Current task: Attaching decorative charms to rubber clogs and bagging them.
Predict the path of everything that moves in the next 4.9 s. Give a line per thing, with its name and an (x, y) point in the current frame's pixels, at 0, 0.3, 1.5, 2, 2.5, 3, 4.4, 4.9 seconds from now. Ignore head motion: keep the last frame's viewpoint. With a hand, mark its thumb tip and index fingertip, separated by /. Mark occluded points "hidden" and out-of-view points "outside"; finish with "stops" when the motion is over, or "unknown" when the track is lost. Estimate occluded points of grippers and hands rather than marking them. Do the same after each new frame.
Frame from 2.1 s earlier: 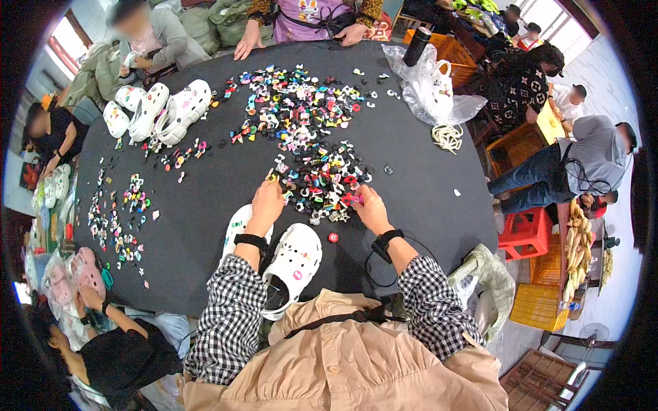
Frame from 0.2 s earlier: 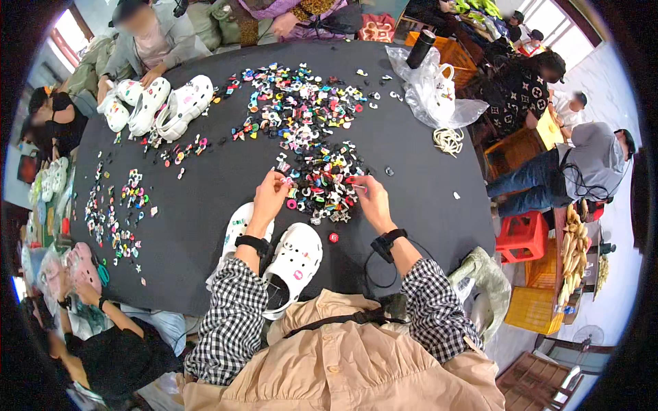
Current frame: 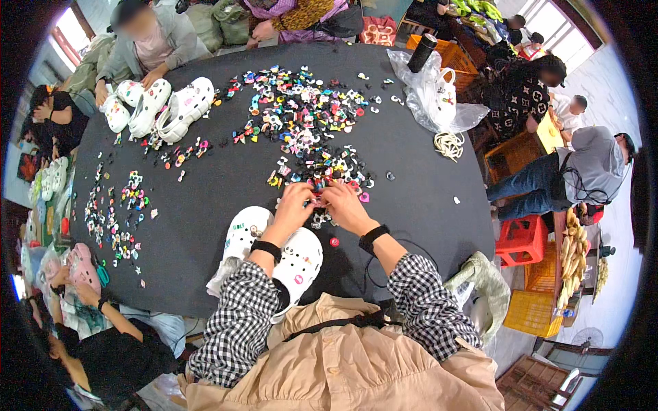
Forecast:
left hand: (314, 204)/(312, 199) (322, 214)/(321, 211) (315, 210)/(315, 208) (311, 208)/(310, 207) (308, 207)/(306, 205) (304, 204)/(302, 202) (292, 195)/(293, 193) (252, 255)/(258, 244)
right hand: (332, 203)/(327, 199) (352, 207)/(349, 202) (333, 173)/(329, 169) (327, 187)/(327, 181) (335, 201)/(334, 197) (353, 198)/(353, 191) (347, 217)/(347, 209) (333, 204)/(328, 199)

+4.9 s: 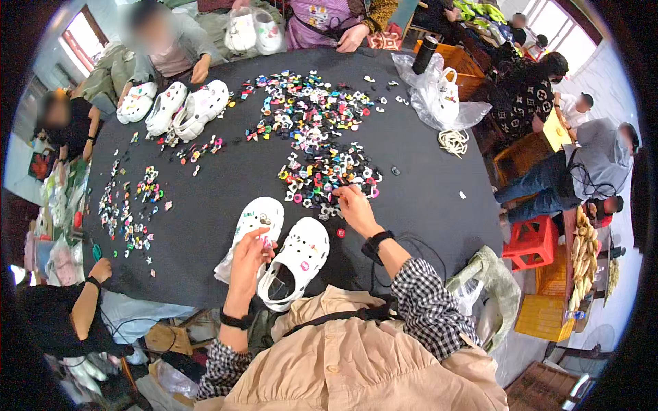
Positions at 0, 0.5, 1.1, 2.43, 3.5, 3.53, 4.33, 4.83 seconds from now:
rainbow-striped charm: hidden hidden (313, 243) (300, 253) (302, 257) stops
left hand: (260, 241)/(267, 232) (263, 275)/(270, 273) (292, 267)/(297, 269) (296, 262)/(288, 270) (296, 263)/(292, 270) (296, 263)/(293, 269) (293, 266)/(295, 265) (299, 268)/(301, 266)
right hand: (341, 198)/(335, 193) (344, 181)/(344, 176) (317, 240)/(313, 236) (301, 250)/(304, 246) (304, 252)/(303, 220) (304, 251)/(303, 214) (301, 261)/(295, 231) (306, 258)/(299, 228)

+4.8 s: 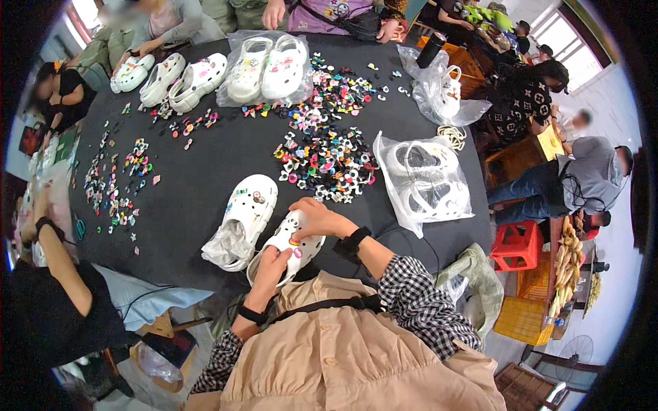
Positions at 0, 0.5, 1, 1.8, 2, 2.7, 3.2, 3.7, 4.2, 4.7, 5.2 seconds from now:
white clog with pink round charm: (289, 247) (283, 251) (281, 271) (276, 253) stops
white clog with green charm and stuffing: (242, 221) (242, 221) (242, 221) (242, 221) (242, 221) (241, 217) (244, 216) (248, 215) (254, 223) (252, 239) (262, 225)
small pink charm: hidden hidden hidden hidden hidden hidden hidden hidden (309, 212) (278, 219) (292, 210)
bagged pair of pink clogs: hidden (379, 160) (379, 160) (379, 160) (379, 160) (396, 156) (410, 159) (423, 168) (436, 162) stops
left hand: (289, 250)/(291, 248) (269, 260)/(277, 251) (258, 244)/(263, 232) (277, 245)/(276, 224) (278, 247)/(278, 228) (228, 227)/(227, 210) (241, 231)/(230, 207) (248, 233)/(234, 207) (248, 234)/(245, 203) (247, 235)/(243, 230) (265, 255)/(262, 240)
right hand: (296, 241)/(290, 210) (304, 245)/(297, 226) (299, 244)/(294, 230) (286, 253)/(272, 235) (287, 251)/(279, 239) (349, 159)/(350, 153) (380, 175)/(381, 170) (390, 179)/(393, 175) (314, 215)/(310, 211) (282, 220)/(281, 213) (292, 212)/(292, 209)

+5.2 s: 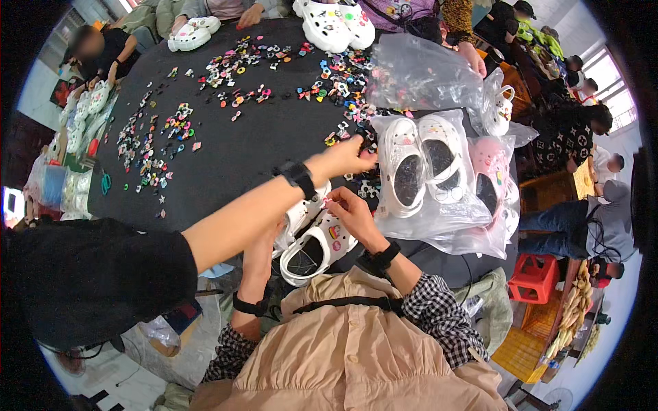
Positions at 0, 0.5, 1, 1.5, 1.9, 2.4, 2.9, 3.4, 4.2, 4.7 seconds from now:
white clog with green charm and stuffing: (300, 216) (281, 210) (280, 212) (279, 213) (277, 214) (278, 216) (283, 225) (277, 217) (264, 224) (263, 226)
small pink charm: (328, 201) (293, 204) (284, 202) (269, 199) (260, 200) (263, 200) (269, 203) (274, 207) (258, 224) (254, 225)
left hand: (295, 245)/(293, 229) (274, 219)/(283, 209) (275, 211)/(284, 205) (277, 214)/(280, 210) (279, 217)/(282, 213) (279, 218)/(282, 214) (280, 219)/(283, 211) (284, 228)/(287, 211) (279, 241)/(282, 228) (285, 245)/(282, 225)
right hand: (328, 203)/(329, 200) (309, 199)/(308, 197) (299, 196)/(298, 194) (292, 195)/(292, 193) (290, 198)/(291, 191) (289, 197)/(287, 182) (293, 199)/(281, 175) (294, 206)/(287, 184) (295, 223)/(273, 194) (295, 223)/(277, 195)

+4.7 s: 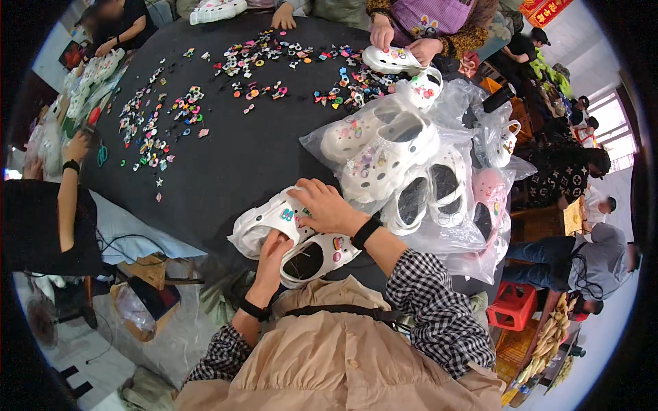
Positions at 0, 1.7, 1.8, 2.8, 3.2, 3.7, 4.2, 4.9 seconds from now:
white clog with pink round charm: (321, 256) (325, 255) (326, 255) (318, 248) (317, 245) (316, 245) (314, 245) (228, 212)
white clog with green charm and stuffing: (271, 221) (282, 215) (283, 215) (282, 210) (281, 210) (280, 210) (281, 206) (188, 196)
small pink charm: (299, 220) (316, 216) (316, 216) (316, 216) (316, 216) (316, 216) (316, 216) hidden
left hand: (292, 244)/(290, 223) (288, 242)/(289, 230) (290, 243)/(289, 229) (285, 243)/(271, 215) (288, 241)/(276, 219) (285, 235)/(275, 219) (284, 231)/(276, 220) (196, 213)/(190, 207)
right hand: (303, 224)/(291, 193) (329, 199)/(324, 193) (333, 200)/(327, 192) (336, 254)/(347, 236) (337, 253)/(349, 238) (336, 254)/(345, 237) (333, 254)/(340, 233) (338, 253)/(334, 243)

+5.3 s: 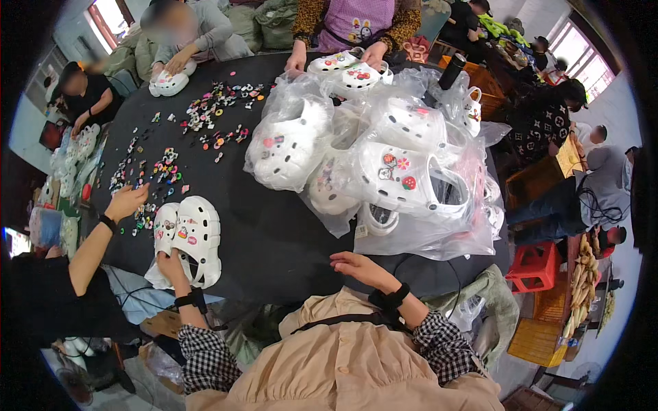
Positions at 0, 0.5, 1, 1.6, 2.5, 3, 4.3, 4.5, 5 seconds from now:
bagged white clogs with strawberry charm: (414, 162) (414, 162) (409, 157) (399, 180) (299, 256) (282, 261) (288, 256) (285, 259) (282, 255)
bagged white clogs with teal charm: hidden hidden hidden (108, 207) (108, 207) (108, 207) (431, 162) (424, 173) (424, 171)
left hand: (172, 246)/(169, 248) (177, 249)/(164, 241) (221, 255)/(220, 243) (276, 268)/(281, 259) (253, 299)/(253, 284) (271, 281)/(248, 263) (266, 280)/(243, 259) (262, 291)/(241, 272) (243, 273)/(236, 258)
right hand: (337, 266)/(332, 258) (437, 206)/(427, 192) (438, 171)/(438, 137) (434, 192)/(430, 181) (304, 259)/(309, 255) (297, 291)/(291, 276) (456, 159)/(457, 137) (476, 165)/(476, 147) (324, 297)/(313, 279)

